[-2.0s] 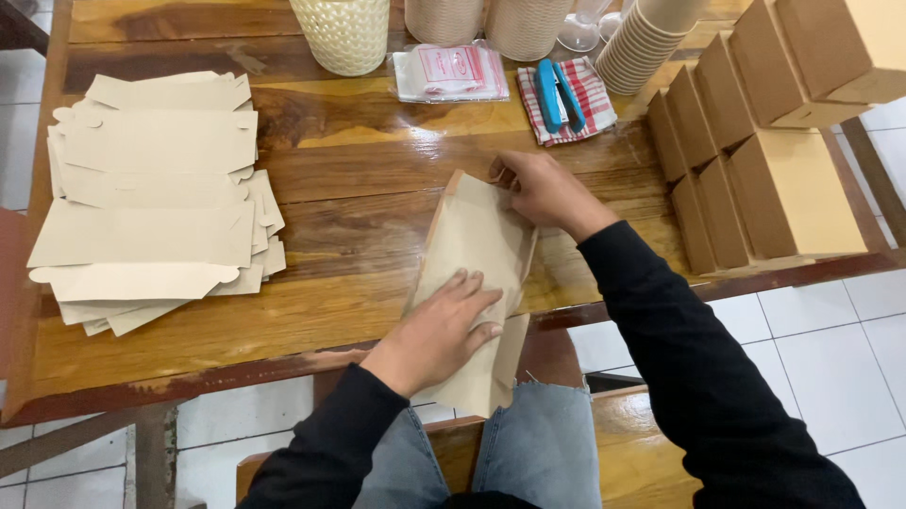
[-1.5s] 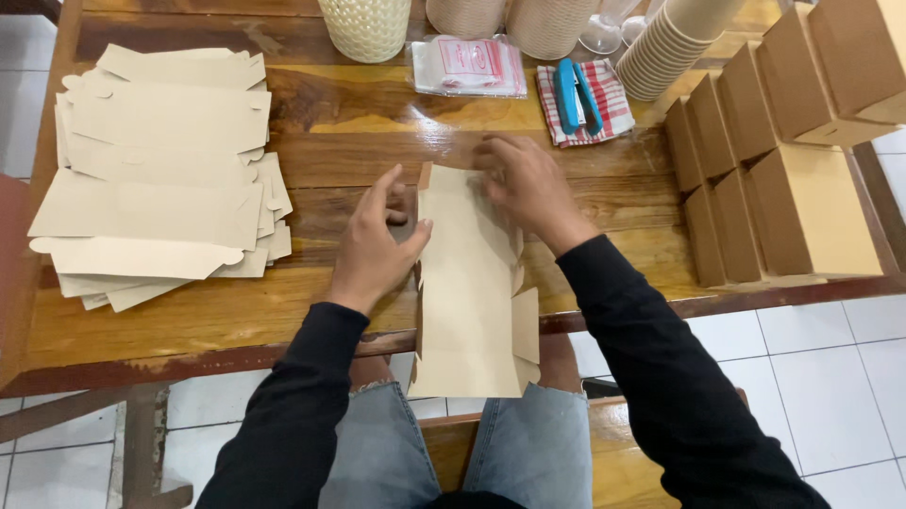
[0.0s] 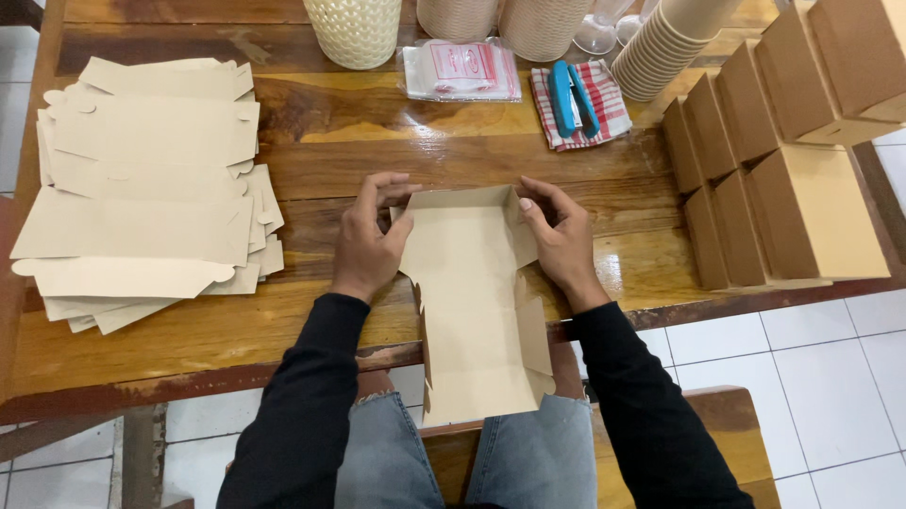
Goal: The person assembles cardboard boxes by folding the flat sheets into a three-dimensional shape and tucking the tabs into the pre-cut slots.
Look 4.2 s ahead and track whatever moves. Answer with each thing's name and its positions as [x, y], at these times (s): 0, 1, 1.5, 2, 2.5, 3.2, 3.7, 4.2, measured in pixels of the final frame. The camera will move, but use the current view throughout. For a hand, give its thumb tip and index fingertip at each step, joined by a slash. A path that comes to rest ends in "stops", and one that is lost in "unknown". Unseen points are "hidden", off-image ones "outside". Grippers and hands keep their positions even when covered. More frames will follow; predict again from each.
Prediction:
brown cardboard box blank: [474, 297] [483, 312] [487, 317] stops
left hand: [407, 216]/[407, 182] [495, 210]/[502, 199] [513, 216]/[507, 207] [507, 215]/[513, 194] [512, 220]/[520, 205] stops
right hand: [523, 200]/[524, 175] [521, 219]/[508, 206] [524, 216]/[528, 191] [519, 219]/[529, 194] [519, 216]/[529, 192] [522, 216]/[523, 209] [519, 220]/[528, 205] [511, 220]/[525, 209]

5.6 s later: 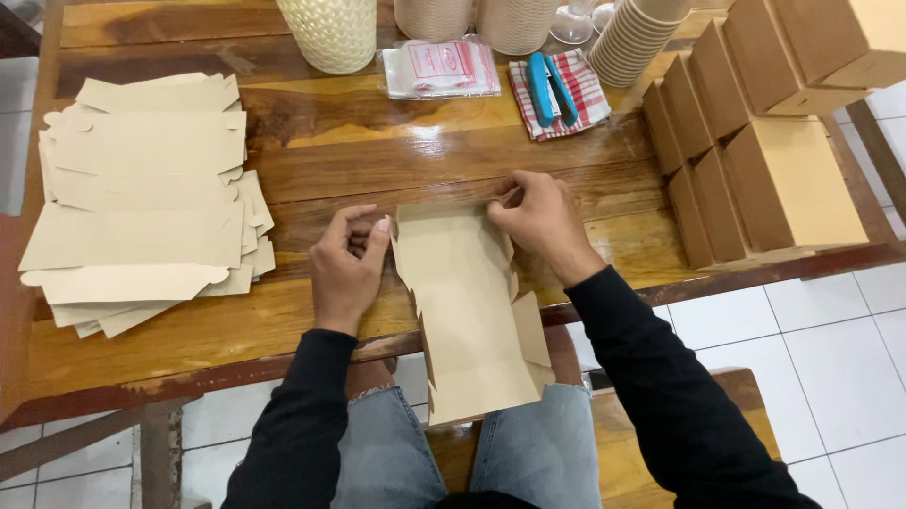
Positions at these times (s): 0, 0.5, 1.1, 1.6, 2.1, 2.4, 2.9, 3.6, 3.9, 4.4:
left hand: [383, 224]/[376, 209] [384, 229]/[375, 203] [380, 230]/[369, 201] [371, 231]/[353, 187] [370, 234]/[331, 181] [380, 231]/[334, 181] [384, 229]/[326, 180] [382, 221]/[374, 201] [384, 226]/[386, 210] [381, 230]/[386, 211]
right hand: [493, 209]/[495, 196] [499, 206]/[494, 181] [399, 218]/[399, 218] [407, 224]/[408, 217] [405, 223]/[408, 218] [406, 222]/[409, 218] [404, 222]/[407, 219] [404, 222]/[407, 226] [413, 221]/[413, 229] [398, 232]/[401, 234]

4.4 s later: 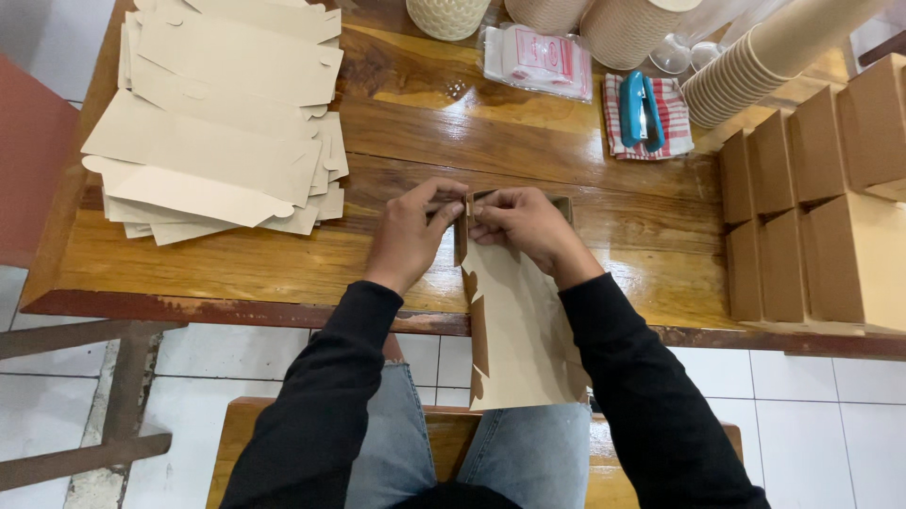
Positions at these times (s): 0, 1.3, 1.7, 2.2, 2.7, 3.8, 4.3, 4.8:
brown cardboard box blank: [520, 297] [517, 297] [523, 294] [517, 291] [516, 288] [515, 287] [515, 283] [522, 275]
left hand: [460, 206]/[469, 188] [468, 209]/[471, 189] [488, 203]/[466, 182] [489, 198]/[487, 151] [480, 195]/[489, 155] [470, 189]/[482, 164] [471, 188]/[486, 152] [511, 170]/[470, 130]
right hand: [470, 213]/[469, 216] [475, 207]/[471, 209] [588, 170]/[582, 163] [579, 219]/[579, 233] [575, 216]/[583, 226] [575, 206]/[585, 218] [575, 209]/[589, 214] [558, 196]/[584, 213]

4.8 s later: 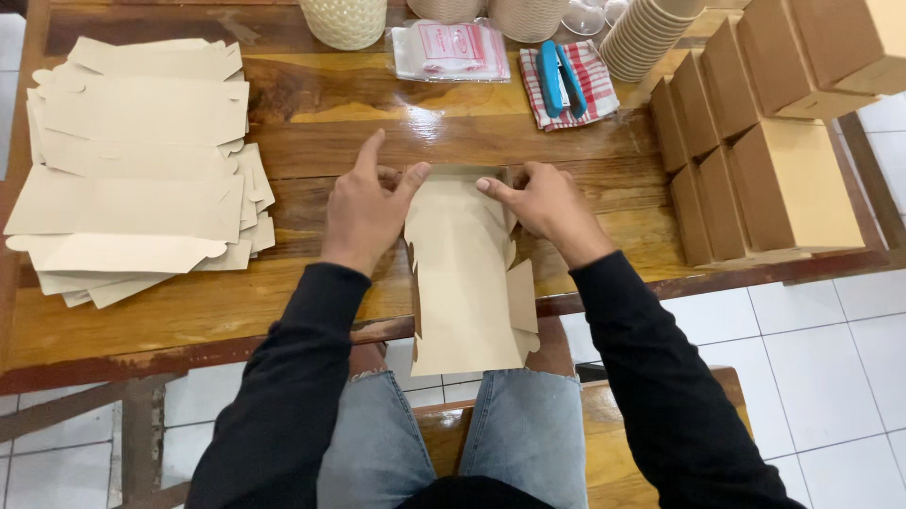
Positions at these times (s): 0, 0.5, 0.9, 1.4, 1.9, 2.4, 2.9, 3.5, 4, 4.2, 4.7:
brown cardboard box blank: [463, 266] [441, 243] [443, 243] [445, 241] [448, 245] [440, 238] [441, 236] [458, 240] stops
left hand: [425, 167]/[383, 135] [393, 239]/[367, 183] [393, 240]/[380, 194] [398, 230]/[374, 195] [385, 242]/[383, 207] [393, 225]/[384, 204] [382, 220]/[350, 177] [386, 258]/[354, 181] [402, 260]/[359, 193] [405, 265]/[364, 199] [409, 267]/[362, 202]
right hand: [480, 183]/[515, 193] [485, 174]/[499, 175] [476, 192]/[494, 188] [502, 217]/[513, 217] [446, 188]/[461, 181] [415, 272]/[423, 258] [424, 266]/[430, 259] [419, 255]/[417, 248] [420, 266]/[407, 254] [437, 270]/[428, 253] [509, 228]/[517, 186]

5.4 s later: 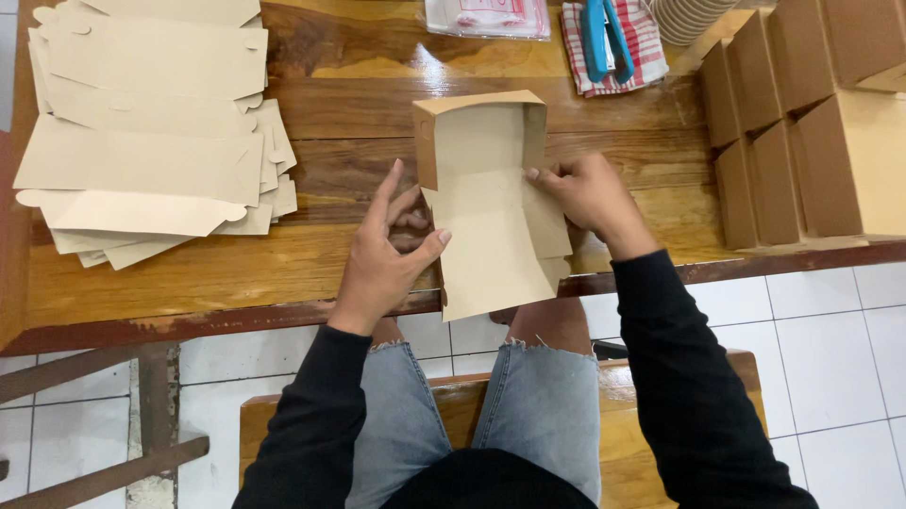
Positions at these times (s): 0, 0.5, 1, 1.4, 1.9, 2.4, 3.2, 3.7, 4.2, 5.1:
brown cardboard box blank: [487, 205] [482, 201] [493, 218] [495, 219] [485, 194] [479, 184] [492, 184] [484, 178] [500, 184] [497, 177]
left hand: [445, 235]/[393, 162] [441, 237]/[392, 167] [443, 237]/[402, 173] [440, 238]/[406, 180] [445, 257]/[420, 203] [452, 247]/[432, 231] [457, 247]/[438, 205] [454, 238]/[426, 209] [457, 245]/[435, 208] [457, 241]/[436, 209]
right hand: [544, 170]/[552, 190] [532, 169]/[538, 178] [553, 194]/[557, 206] [530, 221]/[542, 207] [518, 156]/[527, 165] [499, 257]/[494, 233] [480, 236]/[476, 216] [480, 233]/[475, 220] stops

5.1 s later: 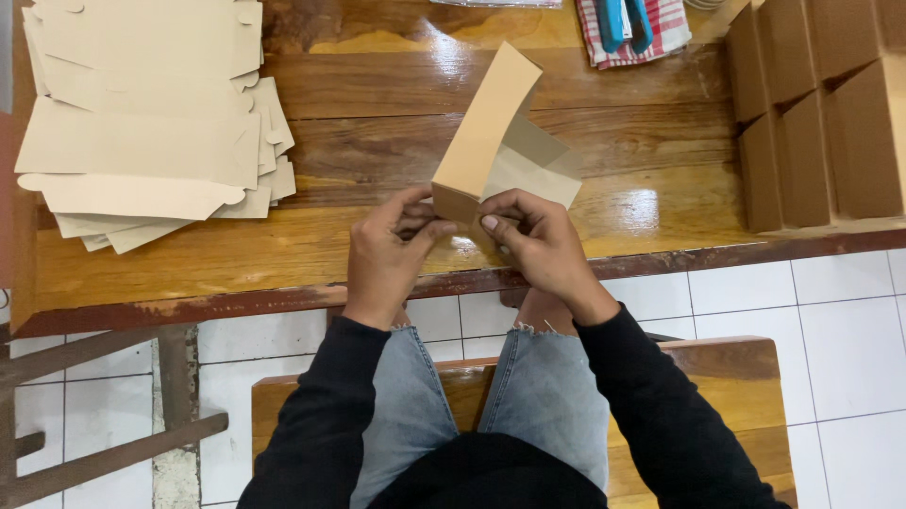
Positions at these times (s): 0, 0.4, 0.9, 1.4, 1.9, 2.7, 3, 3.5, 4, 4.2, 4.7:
brown cardboard box blank: [501, 157] [505, 160] [506, 159] [490, 148] [479, 147] [474, 159] [477, 158] [481, 161] stops
left hand: [458, 225]/[437, 191] [456, 227]/[442, 196] [452, 224]/[437, 191] [455, 224]/[442, 203] [414, 196]/[427, 233] [408, 194]/[352, 146] [429, 222]/[409, 165] [451, 218]/[419, 170] [454, 220]/[420, 170] [452, 217]/[417, 164] [442, 216]/[404, 169]
right hand: [484, 220]/[478, 210] [487, 224]/[481, 221] [486, 230]/[493, 233] [477, 233]/[477, 212] [469, 231]/[461, 219] [467, 231]/[464, 211] [468, 232]/[468, 212] [465, 232]/[474, 209] [466, 232]/[473, 210] [460, 246]/[484, 202] [558, 184]/[584, 132]

